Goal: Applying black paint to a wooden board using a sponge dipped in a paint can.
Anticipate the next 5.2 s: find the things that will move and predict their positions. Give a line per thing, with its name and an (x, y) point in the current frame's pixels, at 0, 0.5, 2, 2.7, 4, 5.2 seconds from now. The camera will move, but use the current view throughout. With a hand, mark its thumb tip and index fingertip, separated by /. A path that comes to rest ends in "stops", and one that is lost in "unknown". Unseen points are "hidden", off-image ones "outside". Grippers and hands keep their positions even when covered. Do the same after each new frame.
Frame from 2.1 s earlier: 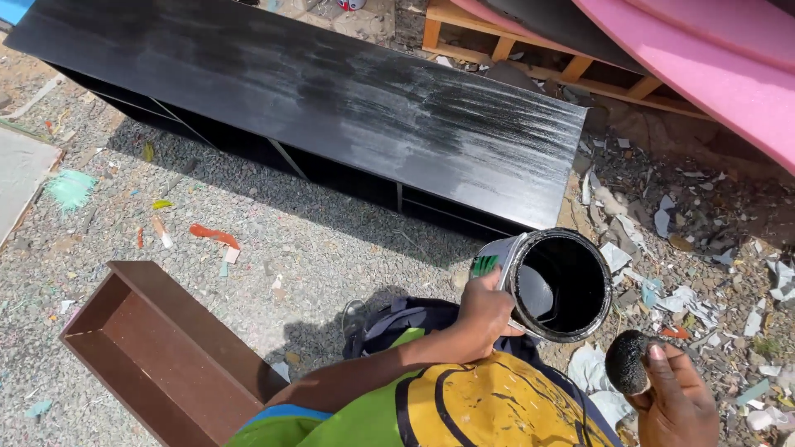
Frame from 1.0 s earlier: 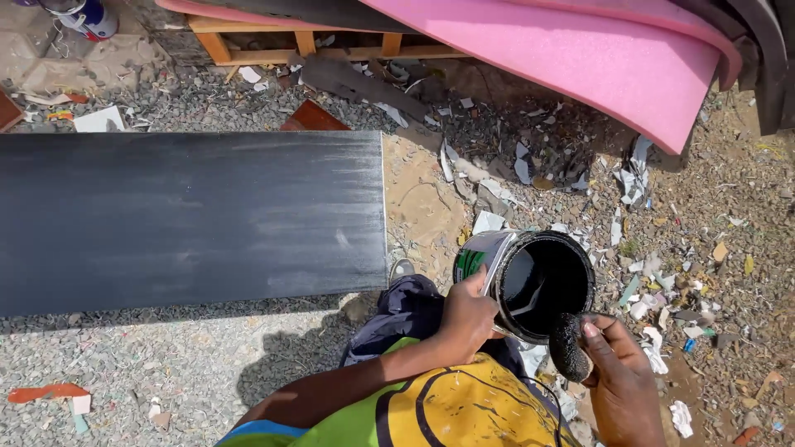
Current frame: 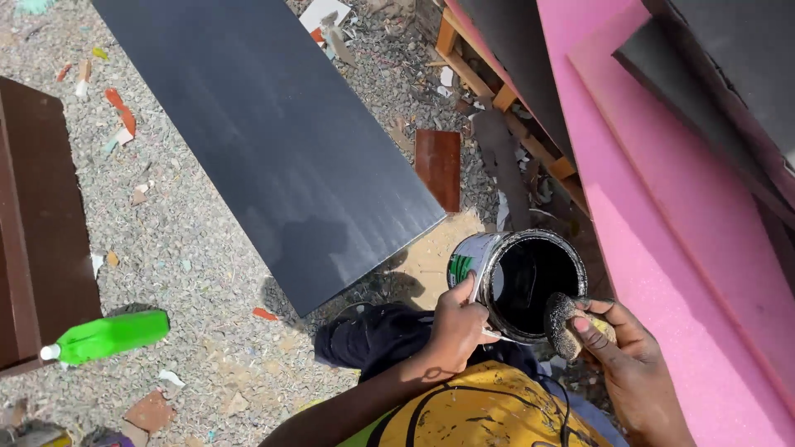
open can of black paint: (522, 284) (589, 287) (521, 72) (503, 41) (369, 108) (323, 177)
paint-soaked sponge: (568, 327) (667, 328) (538, 78) (527, 26) (371, 29) (301, 79)
left hand: (486, 314)/(469, 276) (569, 346)/(520, 308) (534, 128)/(476, 117) (541, 83)/(470, 94) (407, 125)/(380, 164) (371, 194)/(335, 216)
right hand: (576, 322)/(573, 308) (675, 317)/(673, 307) (526, 61)/(517, 75) (503, 28)/(509, 49) (363, 20)/(369, 15) (297, 68)/(300, 72)

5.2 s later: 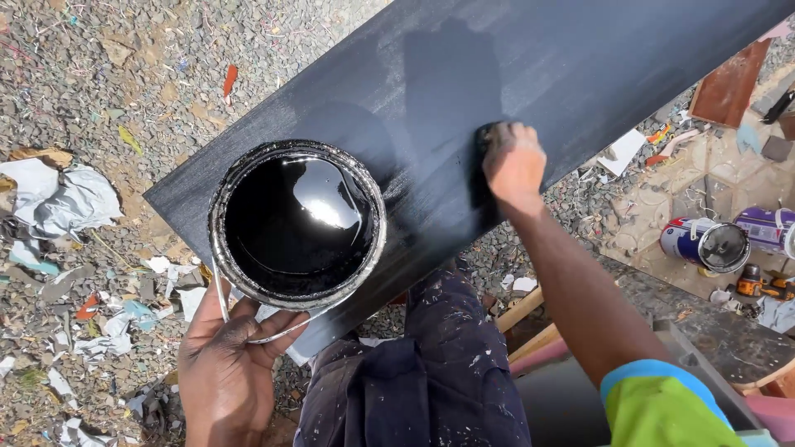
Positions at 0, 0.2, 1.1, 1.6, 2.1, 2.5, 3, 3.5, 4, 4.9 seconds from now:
open can of black paint: (297, 227) (292, 227) (302, 235) (293, 242) (285, 375) (306, 437) outside outside outside outside
paint-soaked sponge: (491, 143) (467, 153) (406, 221) (386, 200) (445, 367) outside outside outside outside outside
left hand: (252, 317)/(230, 257) (246, 316)/(223, 268) (252, 311)/(235, 268) (239, 330)/(213, 283) outside/(207, 372) outside/(241, 426) outside outside outside outside
right hand: (503, 139)/(500, 141) (474, 152)/(476, 150) (408, 244)/(394, 236) (409, 221)/(386, 197) (454, 366)/(460, 361) outside outside outside outside outside

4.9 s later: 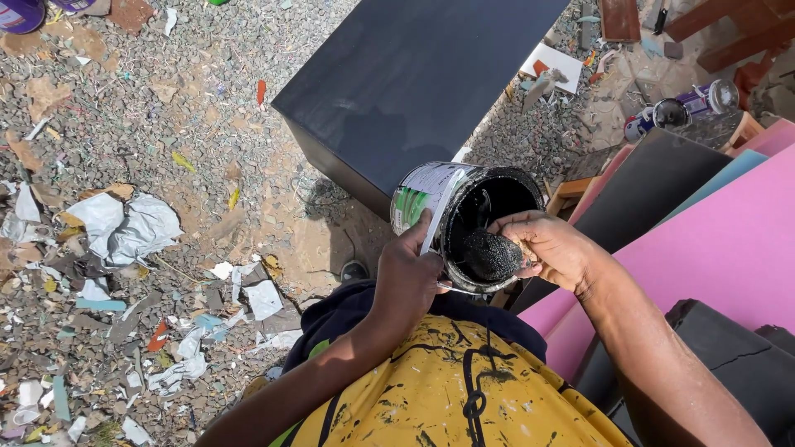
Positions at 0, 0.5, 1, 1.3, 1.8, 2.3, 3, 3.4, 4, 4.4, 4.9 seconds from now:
open can of black paint: (466, 223) (454, 221) (465, 216) (466, 221) (463, 222) (462, 219) (460, 195) (415, 181) (350, 196) (331, 198) (338, 200)
paint-soaked sponge: (493, 255) (478, 266) (471, 236) (486, 254) (480, 269) (474, 238) (462, 228) (498, 149) (468, 108) (477, 105) (487, 102)
left hand: (432, 263)/(424, 214) (424, 259)/(417, 209) (430, 256)/(424, 206) (432, 260)/(426, 211) (430, 261)/(424, 215) (428, 259)/(422, 210) (434, 242)/(419, 202) (383, 226)/(357, 194) (329, 242)/(301, 217) (307, 250)/(278, 232) (314, 248)/(291, 230)
right hand: (499, 241)/(484, 233) (475, 249)/(466, 248) (485, 233)/(477, 226) (485, 236)/(480, 239) (463, 252)/(460, 253) (482, 235)/(477, 222) (463, 224)/(460, 225) (516, 139)/(506, 133) (480, 119)/(477, 103) (400, 186)/(406, 173) (495, 109)/(498, 88)

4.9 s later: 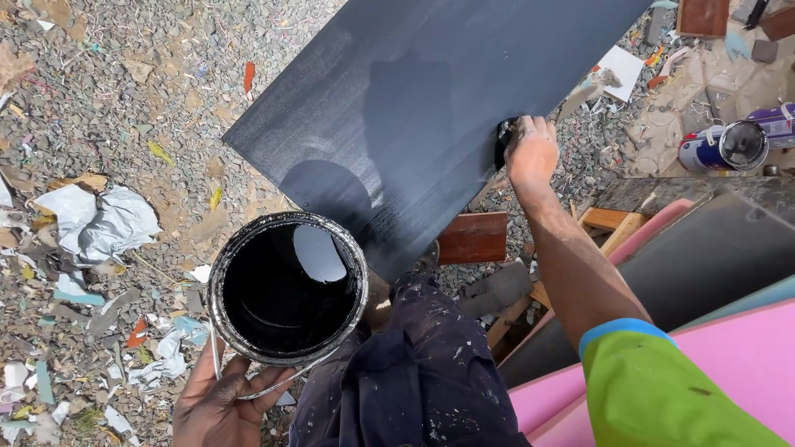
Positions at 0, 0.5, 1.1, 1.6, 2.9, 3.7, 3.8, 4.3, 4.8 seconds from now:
open can of black paint: (288, 289) (290, 293) (343, 339) (477, 417) outside (625, 410) (610, 388) (500, 272) (494, 241)
paint-soaked sponge: (507, 137) (422, 220) (456, 298) (560, 424) (523, 411) (572, 390) (564, 375) (476, 297) (491, 263)
left hand: (242, 370)/(223, 330) (250, 371)/(215, 317) (278, 387)/(253, 311) (391, 409)/(391, 333) outside/(475, 376) (539, 419)/(525, 346) (527, 398)/(510, 337) (450, 291)/(444, 265) (452, 258)/(449, 237)
right hand: (516, 147)/(523, 121) (422, 219)/(433, 202) (451, 298)/(455, 291) (557, 423)/(572, 410) (540, 407)/(536, 395) (575, 371)/(561, 364) (567, 360)/(556, 348) (484, 290)/(481, 294) (498, 259)/(496, 262)

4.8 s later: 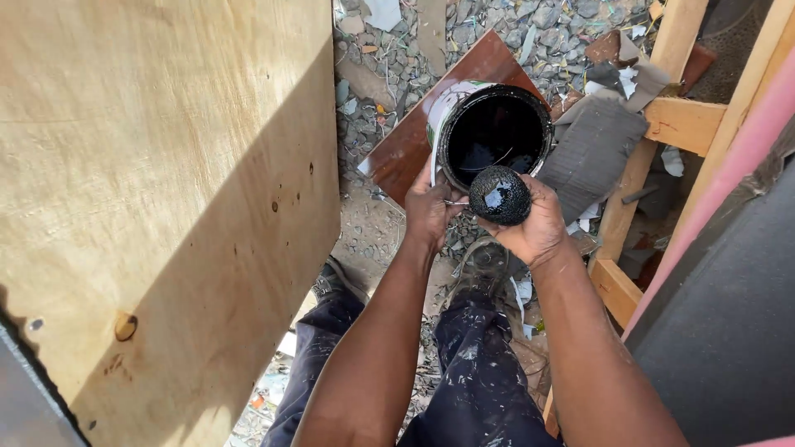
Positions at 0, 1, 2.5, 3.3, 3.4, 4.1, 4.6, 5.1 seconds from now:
paint-soaked sponge: (499, 196) (351, 242) (336, 138) (333, 206) (324, 100) (328, 254) (319, 255) (328, 254)
left hand: (451, 196)/(432, 157) (409, 278)/(411, 262) (382, 275)/(362, 248) (385, 269)/(370, 241) (376, 278)/(357, 245) (408, 286)/(388, 248) (413, 289)/(395, 251) (432, 293)/(416, 250)
right hand: (510, 176)/(509, 185) (354, 244)/(357, 236) (335, 140)/(336, 137) (329, 201)/(331, 211) (324, 100)/(324, 91) (338, 223)/(331, 216) (316, 159)/(316, 164) (329, 251)/(332, 252)

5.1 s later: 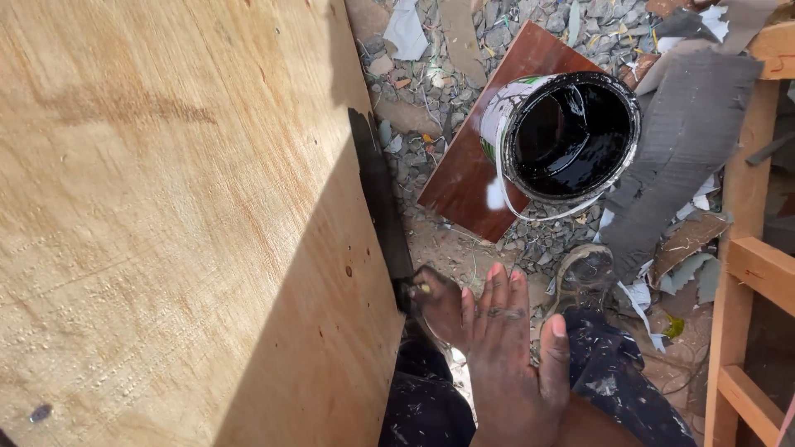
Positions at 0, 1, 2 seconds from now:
paint-soaked sponge: (410, 293) (413, 336) (563, 119)
left hand: (557, 324)/(519, 274) (704, 380)/(702, 337) (535, 295)/(510, 265)
right hand: (411, 289)/(414, 290) (419, 361)/(416, 371) (570, 122)/(564, 118)

